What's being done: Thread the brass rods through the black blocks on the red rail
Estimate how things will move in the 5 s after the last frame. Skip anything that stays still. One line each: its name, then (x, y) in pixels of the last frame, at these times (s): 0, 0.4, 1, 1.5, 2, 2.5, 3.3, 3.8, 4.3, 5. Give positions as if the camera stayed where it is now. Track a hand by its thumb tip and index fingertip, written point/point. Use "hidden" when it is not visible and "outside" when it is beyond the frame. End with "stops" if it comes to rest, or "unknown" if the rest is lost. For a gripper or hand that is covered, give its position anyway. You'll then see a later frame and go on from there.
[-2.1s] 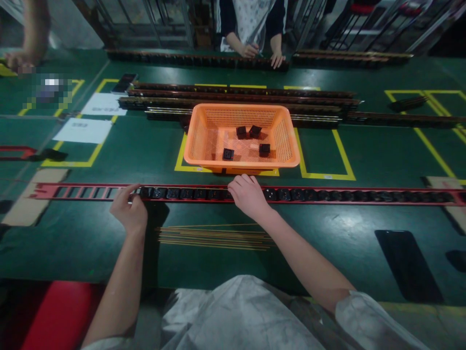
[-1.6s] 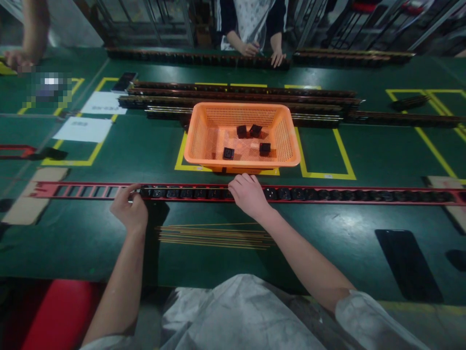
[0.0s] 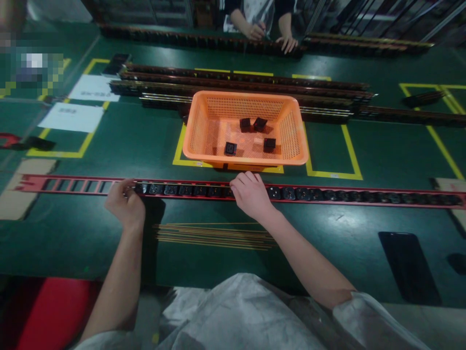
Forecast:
thin brass rod: hidden hidden hidden hidden hidden hidden hidden (214, 242) (217, 217) (194, 192)
left hand: (129, 190)/(135, 179) (130, 190)/(135, 179) (130, 189)/(136, 180) (130, 190)/(136, 180) (130, 190)/(135, 180) (128, 194)/(130, 181) (128, 192)/(131, 181) (128, 191)/(130, 181) (130, 190)/(132, 182) (137, 187)/(141, 189)
right hand: (233, 186)/(232, 187) (230, 206)/(228, 205) (230, 232)/(225, 229) (220, 238)/(220, 231) (214, 240)/(212, 235) (213, 244)/(210, 235) (214, 245)/(216, 237) (212, 241)/(212, 240) (211, 217)/(204, 215) (195, 195)/(186, 194)

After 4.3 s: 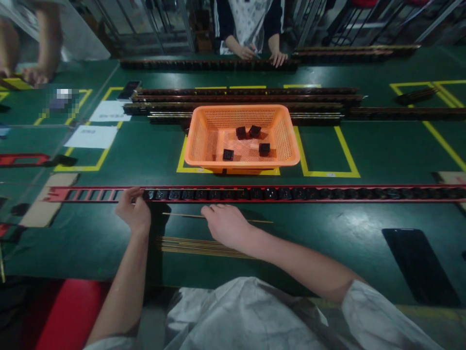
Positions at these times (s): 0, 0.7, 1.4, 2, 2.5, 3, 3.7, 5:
thin brass rod: (217, 218) (195, 196) (194, 196) stops
left hand: (138, 197)/(140, 190) (144, 194)/(148, 196) (144, 191)/(147, 195) stops
right hand: (211, 218)/(205, 217) (196, 198)/(188, 198) (200, 197)/(191, 198) (246, 190)/(242, 193) (243, 190)/(240, 192) (245, 192)/(244, 195) stops

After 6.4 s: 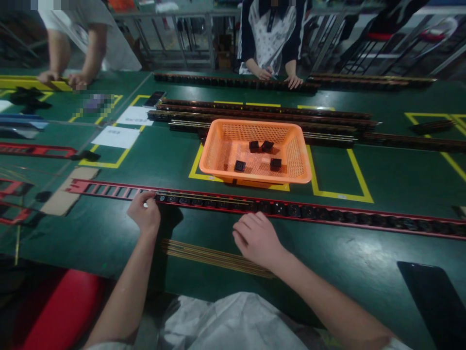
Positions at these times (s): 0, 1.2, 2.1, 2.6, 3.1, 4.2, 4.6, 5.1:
thin brass rod: hidden (223, 253) (219, 221) (220, 221) (221, 217) (234, 214) stops
right hand: (234, 231)/(235, 230) (226, 255)/(225, 252) (233, 224)/(231, 225) (234, 224)/(230, 226) (237, 223)/(230, 215) (245, 219)/(242, 206) stops

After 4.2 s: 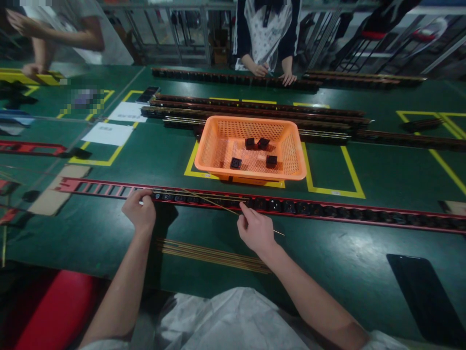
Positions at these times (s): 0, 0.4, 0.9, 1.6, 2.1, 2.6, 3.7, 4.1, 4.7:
thin brass rod: (231, 211) (230, 211) (232, 210) (232, 210) (231, 210) (222, 208) (204, 201) stops
right hand: (242, 215)/(239, 203) (241, 215)/(239, 203) (241, 215)/(239, 201) (241, 215)/(239, 201) (241, 215)/(238, 205) (229, 209)/(226, 211) (208, 200)/(209, 204) (211, 201)/(209, 202) (212, 201)/(207, 202)

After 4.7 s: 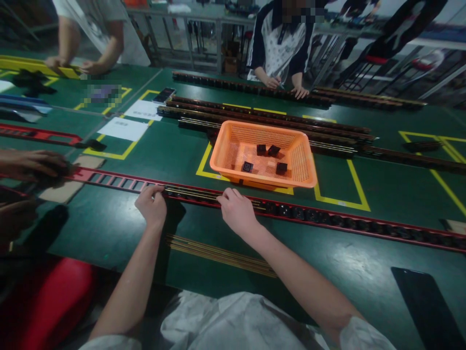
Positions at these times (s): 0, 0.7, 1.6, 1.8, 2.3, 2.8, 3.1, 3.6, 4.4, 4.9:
right hand: (224, 202)/(219, 202) (224, 201)/(219, 201) (225, 202)/(219, 202) (225, 203)/(219, 203) (241, 206)/(235, 203) (257, 206)/(258, 207) (265, 207)/(261, 207) (264, 208)/(261, 212) stops

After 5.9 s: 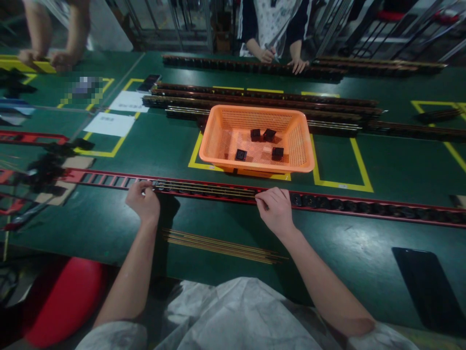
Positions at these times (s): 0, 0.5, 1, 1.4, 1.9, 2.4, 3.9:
thin brass rod: hidden hidden hidden hidden (226, 246) (229, 235) (294, 196)
left hand: (147, 189)/(152, 185) (148, 188)/(154, 185) (150, 188)/(155, 185) (150, 188)/(155, 185) (150, 188)/(155, 185) (151, 189)/(155, 187) (252, 195)/(252, 196)
right hand: (259, 197)/(255, 200) (258, 197)/(255, 199) (230, 247)/(230, 241) (232, 249)/(229, 245) (231, 252)/(226, 246) (248, 238)/(242, 237) (321, 194)/(319, 196)

